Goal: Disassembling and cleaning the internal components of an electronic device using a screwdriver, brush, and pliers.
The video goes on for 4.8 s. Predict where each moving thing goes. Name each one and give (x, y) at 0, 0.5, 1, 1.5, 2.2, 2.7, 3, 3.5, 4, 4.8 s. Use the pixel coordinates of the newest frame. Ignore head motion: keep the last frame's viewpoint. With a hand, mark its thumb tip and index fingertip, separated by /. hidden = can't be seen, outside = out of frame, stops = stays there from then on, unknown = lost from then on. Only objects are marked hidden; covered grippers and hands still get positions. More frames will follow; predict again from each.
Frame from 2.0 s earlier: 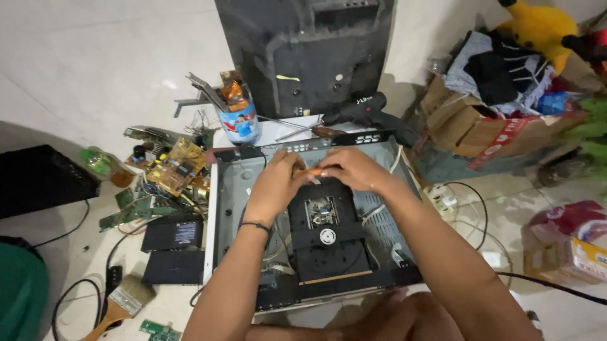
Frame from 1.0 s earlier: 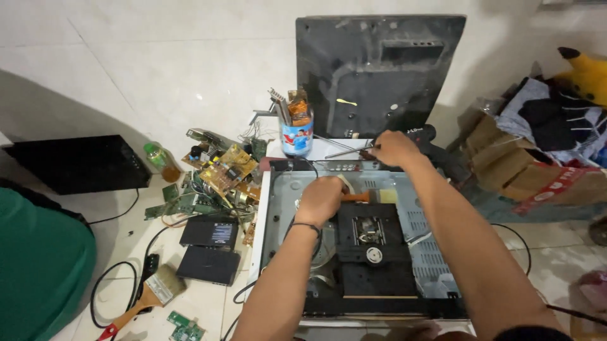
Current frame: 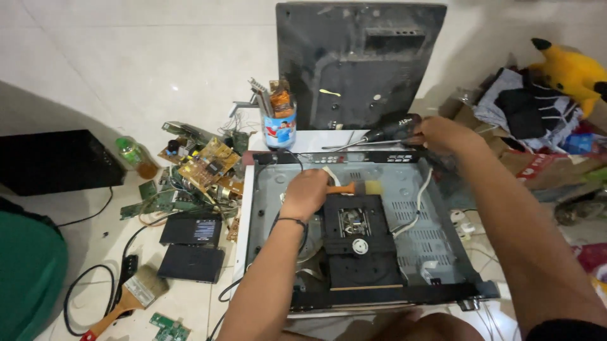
long screwdriver with brown handle: (391, 142) (488, 115) (485, 142) (464, 133) (441, 129) (440, 109) (430, 103) (434, 106) (481, 106) (374, 144)
left hand: (323, 186)/(320, 184) (324, 185)/(330, 182) stops
right hand: (423, 145)/(417, 138) (525, 126)/(529, 100) (512, 77)/(492, 87) (475, 89)/(463, 96) (466, 86)/(453, 83) (465, 95)/(443, 87) (474, 86)/(438, 84) (475, 99)/(438, 89) (572, 57)/(547, 58) (411, 135)/(424, 139)

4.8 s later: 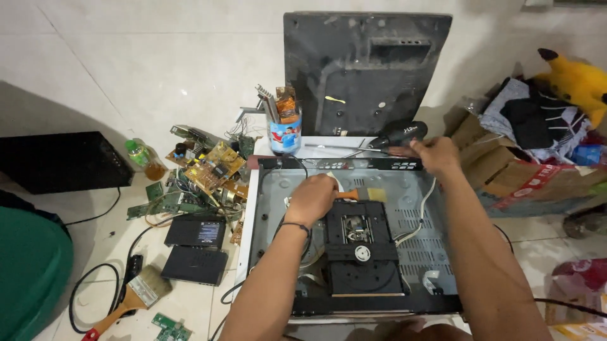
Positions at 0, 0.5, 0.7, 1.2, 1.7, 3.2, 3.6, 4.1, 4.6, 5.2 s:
long screwdriver with brown handle: (377, 150) (357, 157) stops
small screwdriver with red handle: hidden hidden hidden (346, 136) (335, 104) (394, 179) (395, 180) (388, 186) stops
left hand: (334, 191)/(334, 187) (337, 191)/(332, 191) (334, 189)/(329, 193) (330, 190)/(328, 196) (331, 191)/(330, 194) (393, 200)/(397, 186) (395, 203)/(389, 199) (397, 206)/(394, 180) (392, 207)/(389, 177) (393, 204)/(391, 171)
right hand: (414, 142)/(427, 146) (386, 138)/(383, 135) (358, 144)/(372, 136) (347, 143)/(359, 139) (339, 103)/(333, 105) (392, 184)/(397, 184) (389, 188)/(390, 185) (398, 186)/(393, 180) (396, 183)/(388, 177) (396, 183)/(406, 178)

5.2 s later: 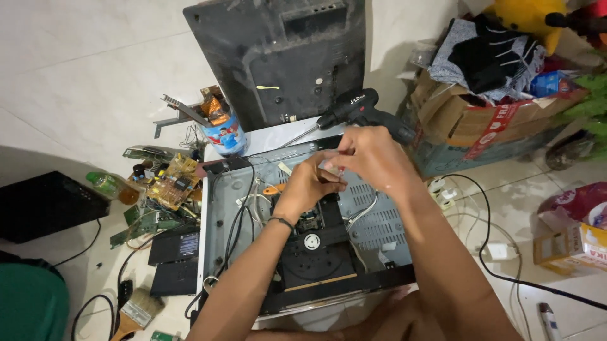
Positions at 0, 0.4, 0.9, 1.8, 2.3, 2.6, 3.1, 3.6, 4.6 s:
small screwdriver with red handle: (330, 167) (336, 168) (331, 168) (326, 172) (323, 172) (321, 172) (320, 174) (321, 173) (325, 171)
right hand: (334, 166)/(345, 157) (340, 163)/(338, 159) (345, 174)/(346, 171) (325, 171)/(349, 176) (320, 168)/(338, 172) (324, 162)/(344, 170) (321, 174)/(339, 174) (321, 170)/(344, 173) (322, 176)/(337, 170)

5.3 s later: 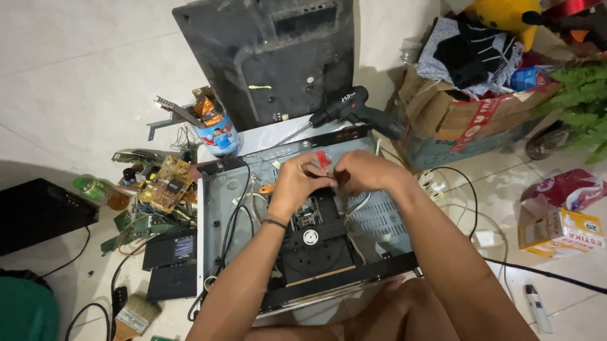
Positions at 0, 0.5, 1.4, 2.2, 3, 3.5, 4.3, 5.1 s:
small screwdriver with red handle: (323, 164) (312, 153) (284, 136) (297, 140) (385, 208) (367, 225) (364, 228) (352, 234)
left hand: (336, 185)/(329, 165) (333, 169)/(322, 154) (291, 148)/(293, 146) (292, 153)/(294, 144) (342, 195)/(343, 181) (351, 221)/(355, 206) stops
right hand: (345, 192)/(337, 184) (340, 185)/(336, 184) (346, 158)/(340, 155) (351, 144)/(346, 139) (370, 216)/(363, 203) (368, 227)/(363, 223) (368, 229)/(363, 223) (361, 234)/(344, 233)

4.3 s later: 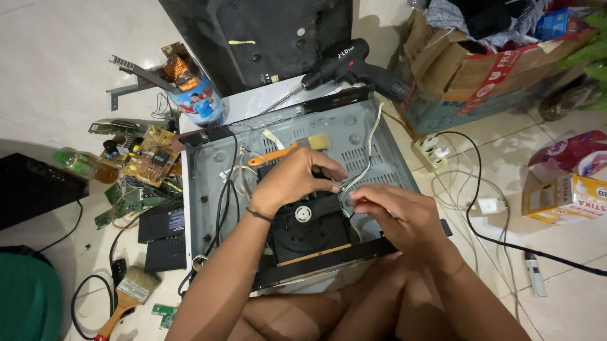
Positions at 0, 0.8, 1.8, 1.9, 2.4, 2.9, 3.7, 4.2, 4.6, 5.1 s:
small screwdriver with red handle: (355, 200) (342, 207) (359, 203) (359, 204) (353, 208) (354, 209) (353, 206) (355, 205) (343, 202) (346, 202)
left hand: (341, 191)/(347, 175) (338, 190)/(345, 172) (355, 212)/(359, 194) (353, 214)/(361, 192) (350, 223)/(356, 198) (352, 232)/(357, 203) (349, 228)/(352, 197) (348, 224)/(353, 196) (348, 230)/(354, 194) (350, 228)/(360, 193)
right hand: (360, 200)/(354, 194) (352, 206)/(333, 205) (343, 210)/(354, 203) (350, 207)/(352, 200) (339, 219)/(350, 211) (343, 215)/(356, 210) (336, 234)/(344, 207) (339, 220)/(351, 211) (343, 214)/(351, 206) (346, 210)/(346, 204)

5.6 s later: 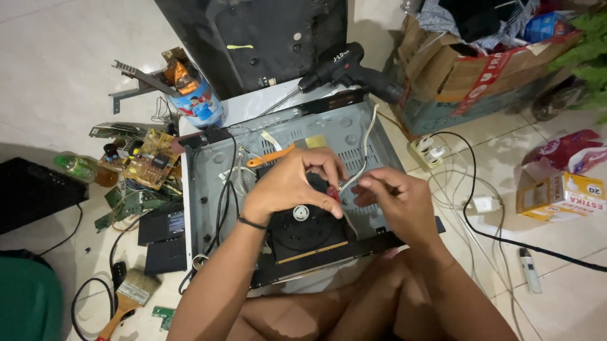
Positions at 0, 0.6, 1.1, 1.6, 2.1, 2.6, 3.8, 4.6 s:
small screwdriver with red handle: (334, 194) (329, 186) (325, 180) (313, 171) (309, 168) (305, 164) (308, 165) (311, 168)
left hand: (344, 220)/(339, 189) (343, 210)/(334, 183) (340, 204)/(330, 179) (331, 193)/(320, 173) (328, 187)/(316, 168) stops
right hand: (362, 180)/(360, 184) (358, 231)/(351, 217) (356, 226)/(353, 220) (353, 228)/(351, 223) (348, 230)/(358, 216) (354, 229)/(354, 225) (351, 223)/(347, 215) (350, 226)/(346, 220)

